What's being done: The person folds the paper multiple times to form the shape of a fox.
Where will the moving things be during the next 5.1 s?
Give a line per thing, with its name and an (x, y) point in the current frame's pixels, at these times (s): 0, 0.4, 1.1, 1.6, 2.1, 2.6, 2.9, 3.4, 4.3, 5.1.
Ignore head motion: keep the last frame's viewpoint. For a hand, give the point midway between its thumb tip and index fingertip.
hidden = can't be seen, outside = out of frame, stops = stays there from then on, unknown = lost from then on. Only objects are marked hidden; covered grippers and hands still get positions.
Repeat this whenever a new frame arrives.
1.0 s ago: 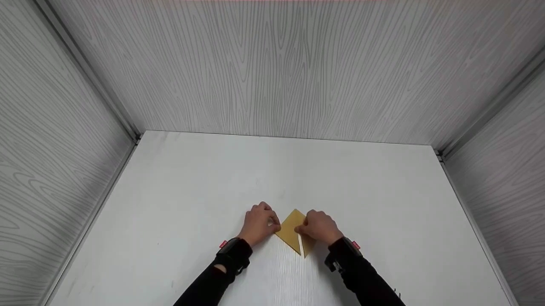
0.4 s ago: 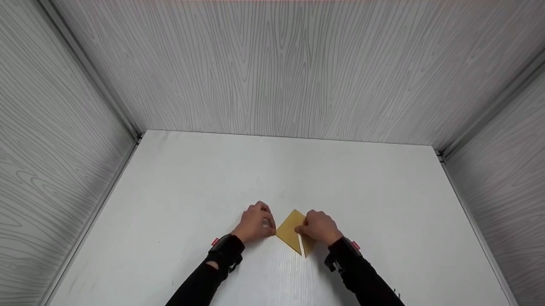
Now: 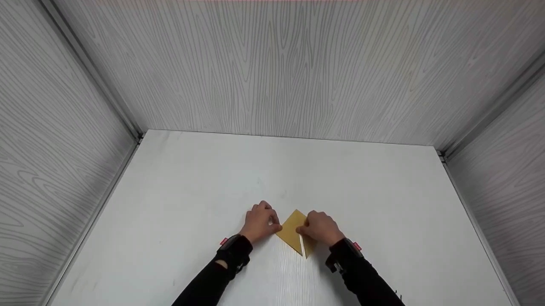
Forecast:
left hand: (276, 224) (282, 214) (288, 205) (286, 209) (276, 220) (271, 226) (279, 222) (281, 222) (280, 223) (274, 206)
right hand: (298, 227) (298, 227) (299, 227) (299, 227) (299, 228) (298, 228) (298, 227) (299, 228) (303, 215) (304, 206)

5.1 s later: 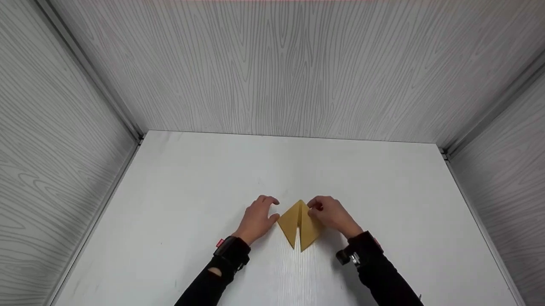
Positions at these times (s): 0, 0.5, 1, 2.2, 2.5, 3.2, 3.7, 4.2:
folded yellow paper: (300, 224) (304, 199) (298, 197) (296, 219) stops
left hand: (275, 206) (266, 195) (264, 194) (283, 226) (283, 227) (286, 227) (281, 221) (271, 213)
right hand: (306, 205) (312, 190) (308, 193) (301, 226) (301, 228) (295, 228) stops

